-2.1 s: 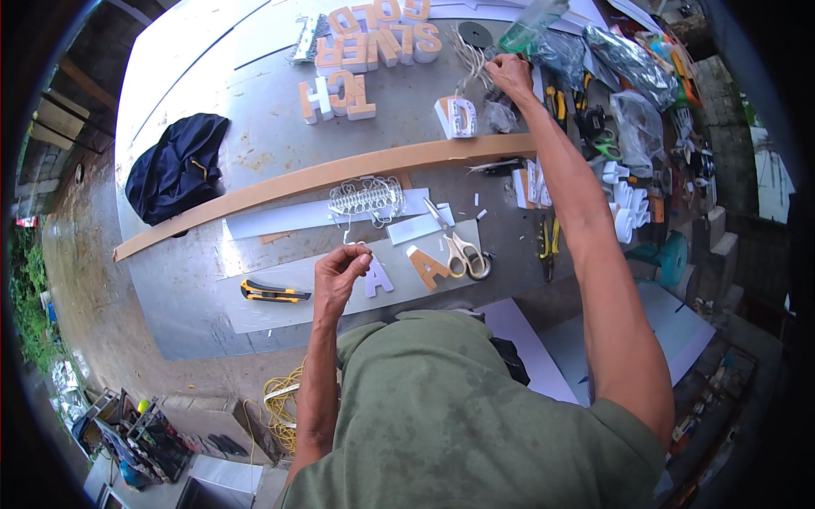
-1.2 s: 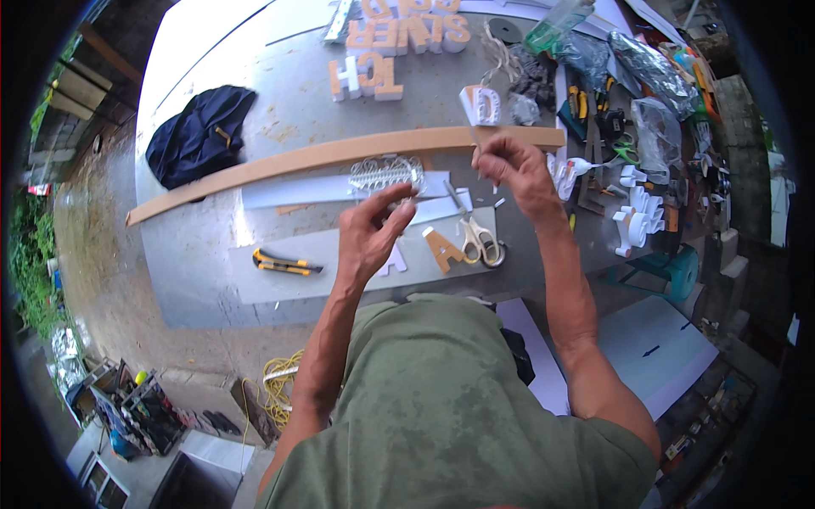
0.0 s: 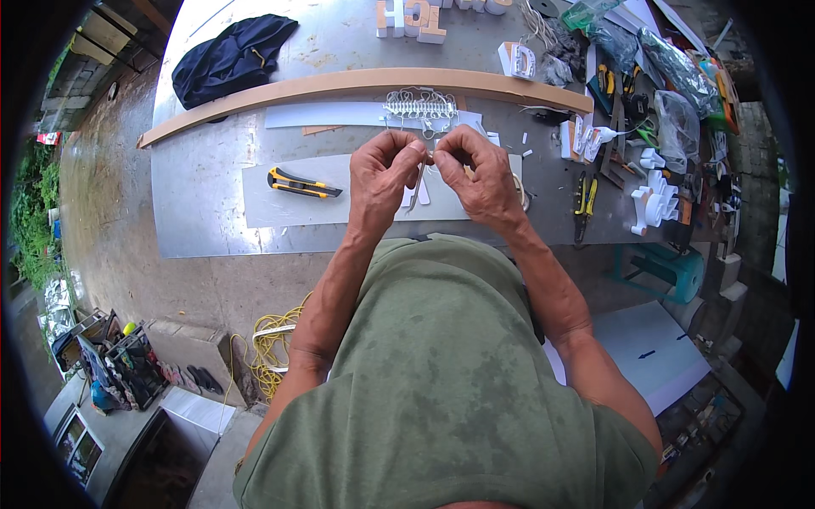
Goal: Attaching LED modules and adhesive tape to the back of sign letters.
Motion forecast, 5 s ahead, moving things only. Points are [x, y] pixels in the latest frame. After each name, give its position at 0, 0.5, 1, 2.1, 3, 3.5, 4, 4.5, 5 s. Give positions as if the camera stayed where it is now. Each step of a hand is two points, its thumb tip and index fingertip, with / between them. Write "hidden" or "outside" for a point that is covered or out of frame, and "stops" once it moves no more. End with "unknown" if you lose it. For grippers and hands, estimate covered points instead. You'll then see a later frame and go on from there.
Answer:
bundle of white LED modules: [420, 107] [420, 107] [420, 107] [420, 107] [420, 107] [436, 118] stops
short LED module string: hidden [415, 141] [415, 141] [415, 141] [458, 146] [467, 154] [467, 179] [466, 186] [448, 193]
short white lead wire: [418, 182] [423, 172] [406, 206] [397, 199] [436, 175] [461, 159] [452, 186] [450, 193] [437, 184]
left hand: [419, 144]/[423, 149] [407, 146]/[412, 151] [401, 196]/[403, 202] [396, 196]/[395, 196] [436, 143]/[443, 149] [456, 159]/[460, 160] [451, 187]/[449, 190] [449, 193]/[447, 196] [441, 173]/[436, 168]
right hand: [436, 158]/[444, 157] [440, 188]/[445, 187] [427, 216]/[431, 199] [447, 180]/[447, 173] [488, 153]/[478, 157] [497, 152]/[487, 154] [494, 162]/[485, 143] [487, 178]/[483, 169] [473, 198]/[475, 188]

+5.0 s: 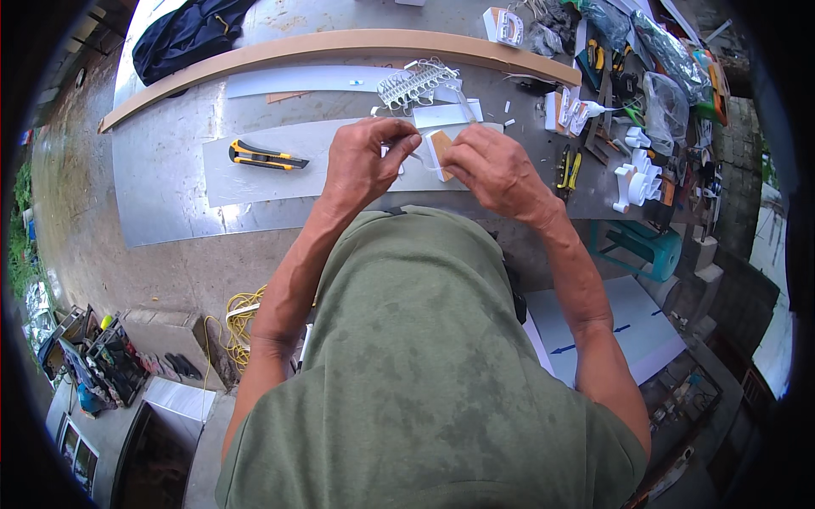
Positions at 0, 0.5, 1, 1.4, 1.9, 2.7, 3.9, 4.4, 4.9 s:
short LED module string: [427, 163] [439, 135] [427, 151] [444, 152] [452, 158] [450, 148] [441, 153] stops
short white lead wire: [413, 153] [390, 94] [421, 136] hidden hidden hidden hidden hidden hidden
left hand: [417, 141]/[412, 136] [384, 93]/[385, 93] [422, 135]/[416, 132] [441, 153]/[435, 149] [448, 157]/[444, 151] [446, 158]/[446, 144] [435, 158]/[432, 150] [433, 160]/[430, 153] [432, 154]/[437, 152]
right hand: [452, 169]/[455, 158] [460, 159]/[461, 147] [443, 168]/[448, 158] [456, 156]/[456, 146] [461, 161]/[463, 153] [455, 147]/[457, 146] [448, 152]/[449, 151] [450, 162]/[448, 156] [450, 153]/[446, 159]

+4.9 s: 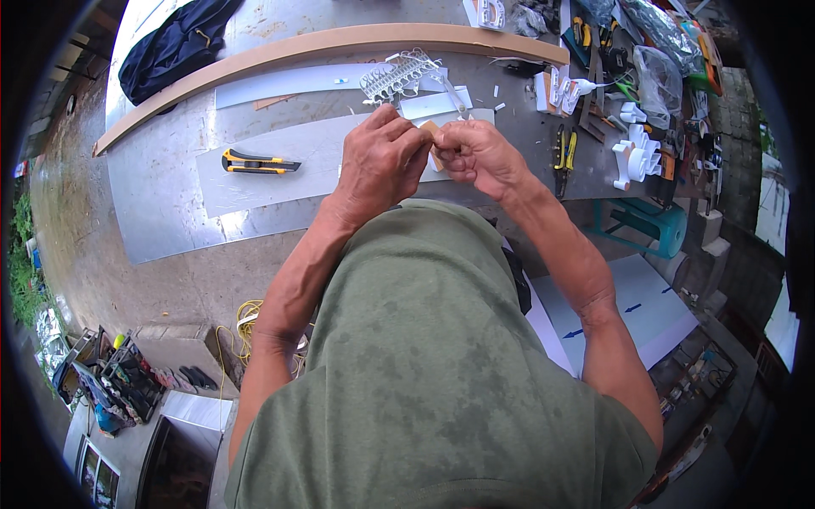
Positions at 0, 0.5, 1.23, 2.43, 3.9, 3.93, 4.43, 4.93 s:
left hand: [422, 144]/[426, 141] [418, 150]/[419, 141] [417, 150]/[419, 142] [420, 157]/[423, 149] [414, 152]/[414, 145] [417, 153]/[417, 147] [419, 158]/[422, 151] [423, 161]/[419, 156]

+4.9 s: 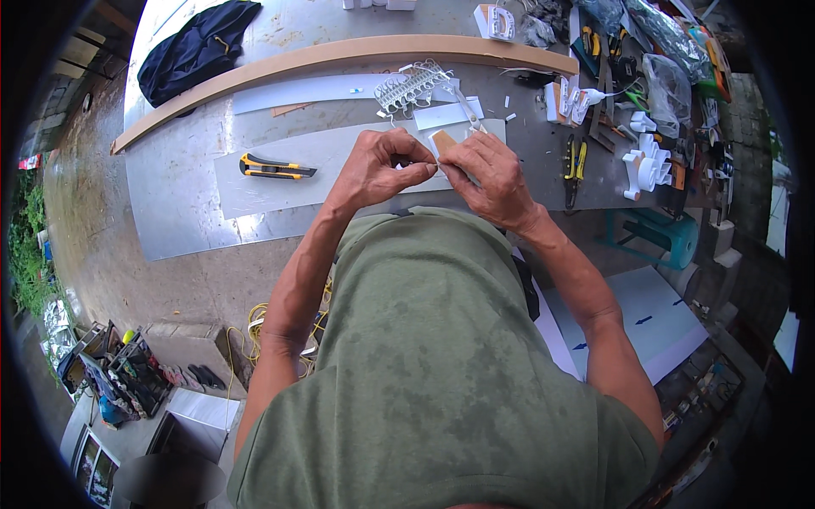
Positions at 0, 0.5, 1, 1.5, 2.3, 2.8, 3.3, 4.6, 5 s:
short LED module string: [438, 164] [442, 166] [439, 162] [437, 156] [433, 155] [423, 148] [418, 150] [418, 163] [419, 159]
left hand: [434, 170]/[430, 165] [438, 171]/[434, 167] [435, 169]/[432, 166] [431, 159]/[433, 157] [428, 160]/[431, 159] [425, 156]/[416, 118] [425, 165]/[420, 131] [413, 184]/[425, 159] [405, 153]/[416, 148]
right hand: [450, 166]/[450, 158] [451, 166]/[452, 160] [446, 160]/[446, 153] [445, 163]/[446, 146] [441, 168]/[436, 151] [435, 163]/[438, 145] [427, 169]/[430, 157] [431, 167]/[432, 159] [440, 161]/[430, 153]

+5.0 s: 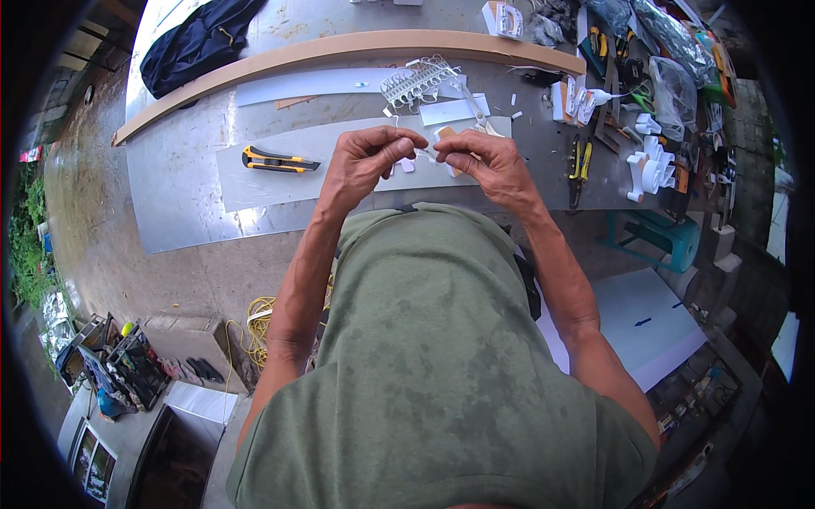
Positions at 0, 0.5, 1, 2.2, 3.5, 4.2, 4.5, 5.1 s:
short LED module string: [425, 154] [418, 151] [413, 157] [431, 138] [460, 159] stops
short white lead wire: [414, 149] [405, 135] [392, 129] [415, 151] [458, 144] [459, 147] [460, 147] [453, 149]
left hand: [412, 148]/[422, 143] [408, 133]/[414, 124] [413, 135]/[411, 133] [417, 143]/[413, 144] [462, 150]/[460, 149] [461, 154]/[458, 153] [462, 154]/[460, 150] [454, 153]/[452, 148]
right hand: [447, 157]/[436, 148] [448, 155]/[437, 133] [442, 164]/[434, 154] [446, 151]/[445, 143] [470, 147]/[470, 142] [468, 147]/[469, 143] stops

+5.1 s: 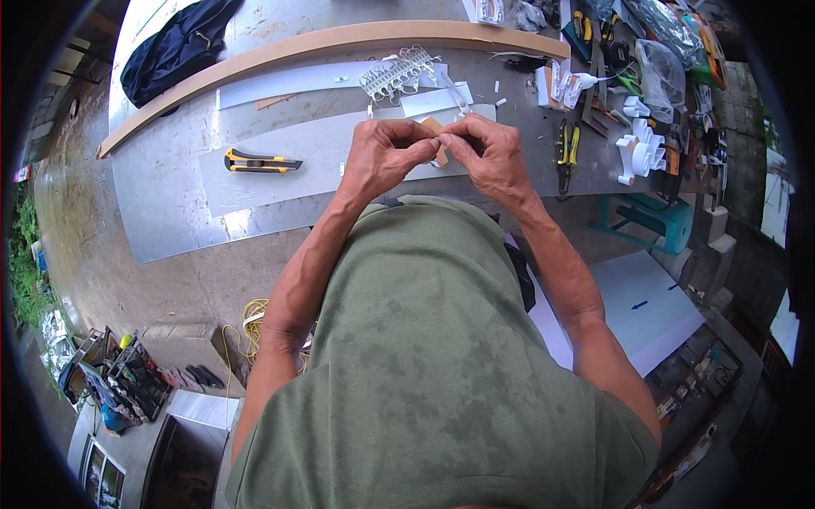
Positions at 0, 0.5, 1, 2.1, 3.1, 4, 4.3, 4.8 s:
left hand: [436, 143]/[435, 138] [434, 148]/[433, 145] [435, 152]/[433, 151] [419, 161]/[420, 155] stops
right hand: [446, 139]/[447, 136] [448, 141]/[445, 140] [445, 144]/[448, 142] [440, 162]/[441, 152] [435, 164]/[434, 149] [438, 163]/[439, 154] [434, 167]/[436, 156] [431, 161]/[435, 150]

